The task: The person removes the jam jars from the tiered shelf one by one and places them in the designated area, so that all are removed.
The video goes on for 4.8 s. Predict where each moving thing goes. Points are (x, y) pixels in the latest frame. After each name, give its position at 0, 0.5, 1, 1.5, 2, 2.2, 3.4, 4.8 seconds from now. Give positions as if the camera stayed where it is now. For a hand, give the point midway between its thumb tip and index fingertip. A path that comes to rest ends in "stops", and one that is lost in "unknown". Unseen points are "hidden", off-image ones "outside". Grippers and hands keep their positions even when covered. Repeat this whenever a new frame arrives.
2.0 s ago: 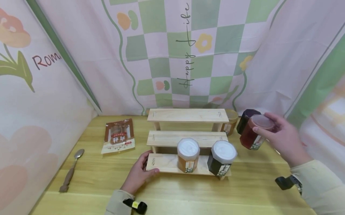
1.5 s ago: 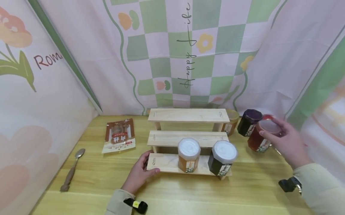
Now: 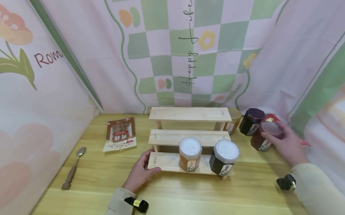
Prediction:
dark jam jar with white lid: (224, 158) (224, 158) (224, 158) (224, 158) (224, 158) (224, 158) (231, 158) (252, 151)
right hand: (276, 127) (280, 128) (281, 131) (268, 137) (243, 147) (235, 149) (236, 148) (260, 140)

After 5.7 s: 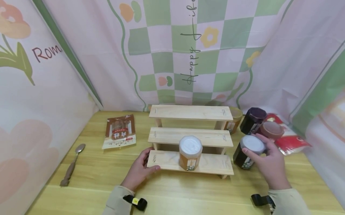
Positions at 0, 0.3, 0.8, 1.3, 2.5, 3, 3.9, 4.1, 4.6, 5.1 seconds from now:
dark jam jar with white lid: (249, 152) (248, 152) (248, 150) (246, 146) (244, 136) stops
right hand: (257, 140) (257, 141) (257, 140) (255, 136) (253, 126) (254, 126) (262, 127) (261, 126) (245, 127) (223, 130)

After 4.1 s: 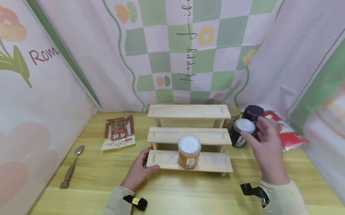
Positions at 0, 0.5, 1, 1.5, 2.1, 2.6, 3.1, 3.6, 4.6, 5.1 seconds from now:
orange jam jar with white lid: (189, 152) (189, 152) (189, 152) (189, 152) (189, 152) (189, 152) (189, 152) (194, 155) (214, 156) (227, 156)
right hand: (259, 123) (242, 124) (221, 128) (204, 136) (195, 143) (194, 144) (193, 145) (197, 148) (217, 149) (232, 149)

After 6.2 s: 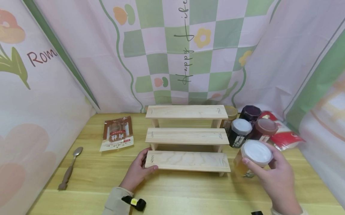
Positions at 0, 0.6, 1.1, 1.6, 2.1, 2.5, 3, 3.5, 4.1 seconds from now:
orange jam jar with white lid: (252, 158) (257, 161) (258, 162) (257, 163) (257, 163) (257, 162) (256, 155) (257, 148) (256, 145)
right hand: (258, 150) (265, 152) (265, 154) (265, 155) (263, 162) (262, 163) (262, 157) (260, 150) (260, 147)

